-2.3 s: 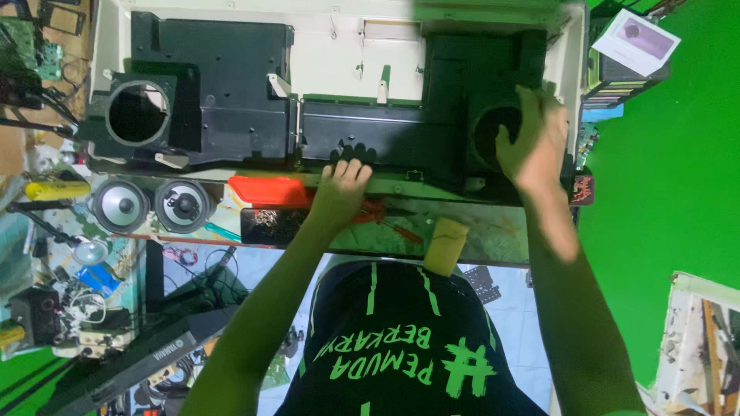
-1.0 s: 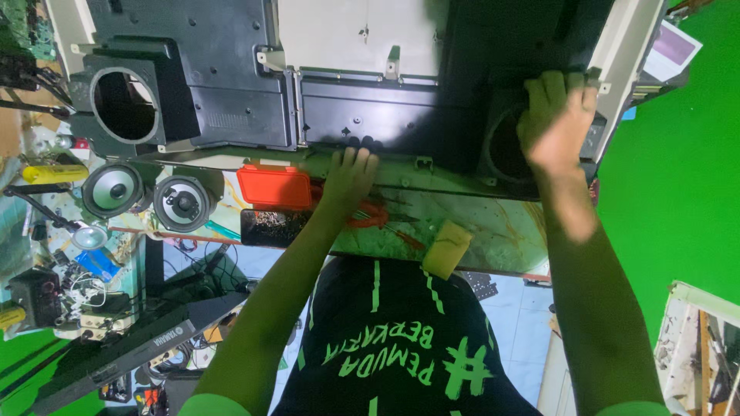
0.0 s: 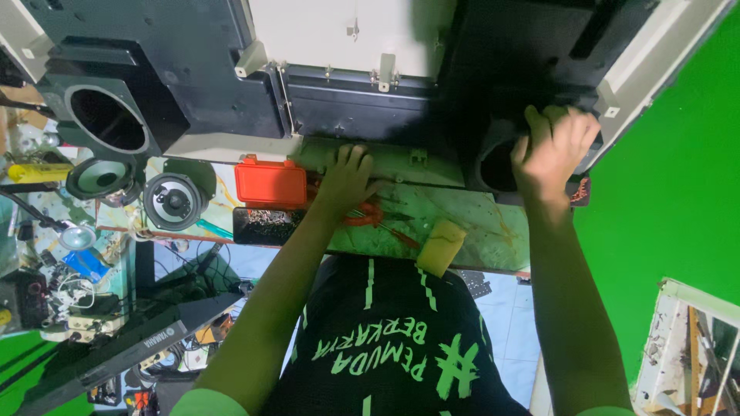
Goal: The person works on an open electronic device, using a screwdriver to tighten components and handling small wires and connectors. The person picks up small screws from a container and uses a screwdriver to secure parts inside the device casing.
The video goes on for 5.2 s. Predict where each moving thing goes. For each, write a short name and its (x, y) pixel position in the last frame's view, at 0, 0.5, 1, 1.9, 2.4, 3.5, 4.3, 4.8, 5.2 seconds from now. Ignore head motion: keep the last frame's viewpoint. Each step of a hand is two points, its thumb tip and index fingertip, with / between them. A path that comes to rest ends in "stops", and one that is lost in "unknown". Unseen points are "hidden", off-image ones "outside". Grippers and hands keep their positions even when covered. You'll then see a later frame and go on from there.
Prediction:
large cream and black keyboard casing: (341, 40) (340, 38) (345, 42) (357, 62) (360, 67) (364, 61) (359, 71) stops
orange-handled needle-nose pliers: (372, 215) (372, 215) (372, 215) (372, 215) (372, 215) (372, 215) (372, 215) (387, 216) (413, 198)
left hand: (382, 184)/(368, 159) (386, 183)/(373, 155) (387, 184)/(375, 156) (390, 188)/(388, 161) (403, 186)/(392, 163) (411, 188)/(400, 161) (371, 238)/(363, 216) (361, 242)/(379, 226) (401, 224)/(379, 177)
right hand: (526, 139)/(531, 114) (529, 137)/(531, 114) (533, 133)/(533, 110) (539, 115)/(538, 97) (541, 100)/(537, 82) (540, 91)/(539, 70) (404, 232)/(401, 210) (387, 219)/(388, 198) (420, 202)/(424, 187)

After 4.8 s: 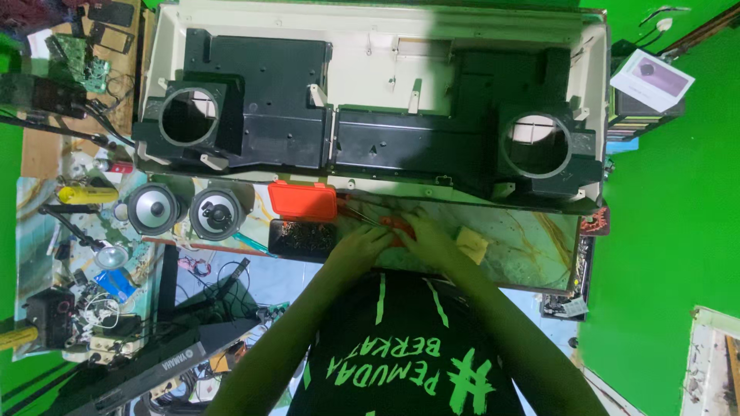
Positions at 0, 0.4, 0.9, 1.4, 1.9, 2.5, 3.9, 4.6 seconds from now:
orange-handled needle-nose pliers: (397, 229) (420, 209) (440, 165) (435, 171) (434, 174) (436, 174) (443, 165) (414, 199)
left hand: (373, 253)/(390, 238) (411, 228)/(391, 186) (425, 175)/(428, 162) (422, 173)/(420, 156) (428, 177)/(425, 162) (432, 183)/(426, 166) (420, 189)/(420, 155) (395, 222)/(398, 207)
right hand: (397, 232)/(397, 213) (427, 210)/(430, 199) (451, 158)/(455, 150) (444, 166)/(445, 161) (441, 173)/(442, 165) (442, 170)/(441, 159) (430, 174)/(449, 146) (399, 206)/(424, 180)

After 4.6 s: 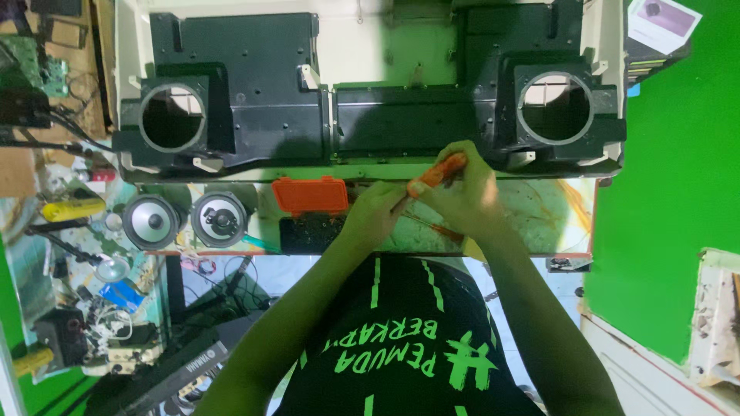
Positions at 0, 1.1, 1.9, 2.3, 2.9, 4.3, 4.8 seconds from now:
orange-handled needle-nose pliers: (430, 179) (441, 229) (421, 235) (411, 232) (407, 238) stops
left hand: (408, 203)/(411, 187) (367, 238)/(373, 230) (377, 227)/(375, 222) (382, 232)/(380, 223) (388, 233)/(389, 228) (438, 147)/(438, 143) (428, 151)/(429, 134)
right hand: (416, 189)/(440, 157) (460, 229)/(458, 214) (429, 234)/(441, 221) (421, 233)/(431, 228) (414, 238)/(427, 227) (468, 146)/(466, 136) (465, 152)/(463, 146)

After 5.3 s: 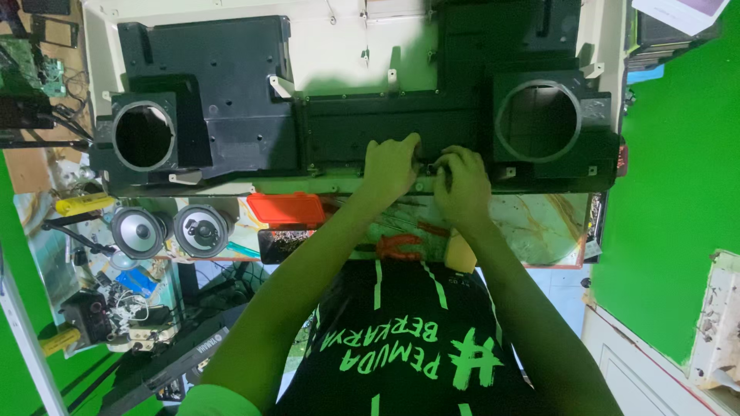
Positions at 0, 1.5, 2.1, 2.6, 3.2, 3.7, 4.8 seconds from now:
left hand: (414, 164)/(415, 150) (419, 163)/(408, 158) (417, 164)/(407, 155) (410, 150)/(409, 148) (399, 185)/(397, 166) (402, 182)/(403, 165) (389, 178)/(395, 169)
right hand: (441, 171)/(439, 163) (441, 174)/(439, 168) (441, 174)/(439, 167) (439, 173)/(439, 164) (407, 183)/(422, 157) (409, 180)/(419, 161) (418, 173)/(423, 166)

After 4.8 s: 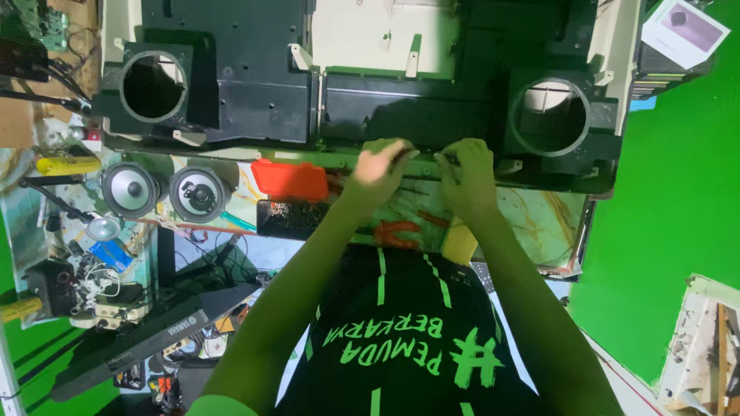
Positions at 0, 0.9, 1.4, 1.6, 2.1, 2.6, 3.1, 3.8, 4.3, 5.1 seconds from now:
long screwdriver with plain orange handle: (415, 211) (415, 211) (415, 211) (415, 211) (419, 206) (429, 238) (457, 286) (494, 222) (466, 197) hidden
left hand: (409, 160)/(414, 154) (313, 251)/(316, 245) (371, 240)/(375, 231) (383, 218)/(389, 204) (395, 204)/(397, 195) (384, 233)/(398, 223) (380, 280)/(394, 270) (389, 201)/(392, 186) (385, 200)/(396, 185) (421, 206)/(434, 189)
right hand: (438, 157)/(443, 150) (408, 273)/(410, 268) (415, 245)/(417, 239) (417, 227)/(424, 221) (427, 218)/(432, 211) (444, 258)/(447, 252) (425, 274)/(422, 269) (469, 214)/(464, 206) (442, 196)/(450, 195) (467, 192)/(464, 192)

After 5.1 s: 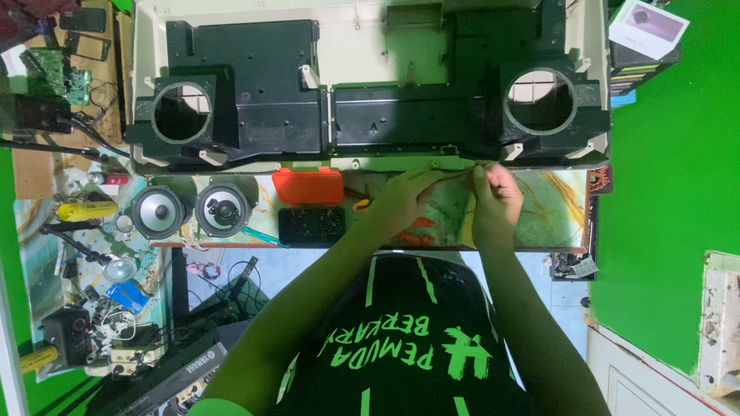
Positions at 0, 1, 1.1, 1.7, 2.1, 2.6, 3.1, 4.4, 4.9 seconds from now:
screwdriver with yellow-orange and black grip: (410, 187) (450, 180) (458, 179) (497, 131) (488, 111) (480, 137) (474, 138) (466, 126) (473, 124)
left hand: (436, 189)/(447, 172) (433, 136)/(428, 135) (437, 145)/(425, 135) (432, 148)/(442, 137) (441, 150)/(437, 132) (443, 158)/(440, 136) (442, 157)/(438, 138) (461, 141)/(462, 129) (459, 144)/(464, 128)
right hand: (477, 170)/(474, 172) (466, 200)/(455, 177) (469, 195)/(462, 177) (467, 136)/(463, 125) (461, 134)/(458, 127) (458, 149)/(457, 146) (459, 153)/(451, 140) (474, 144)/(473, 109) (489, 131)/(484, 103)

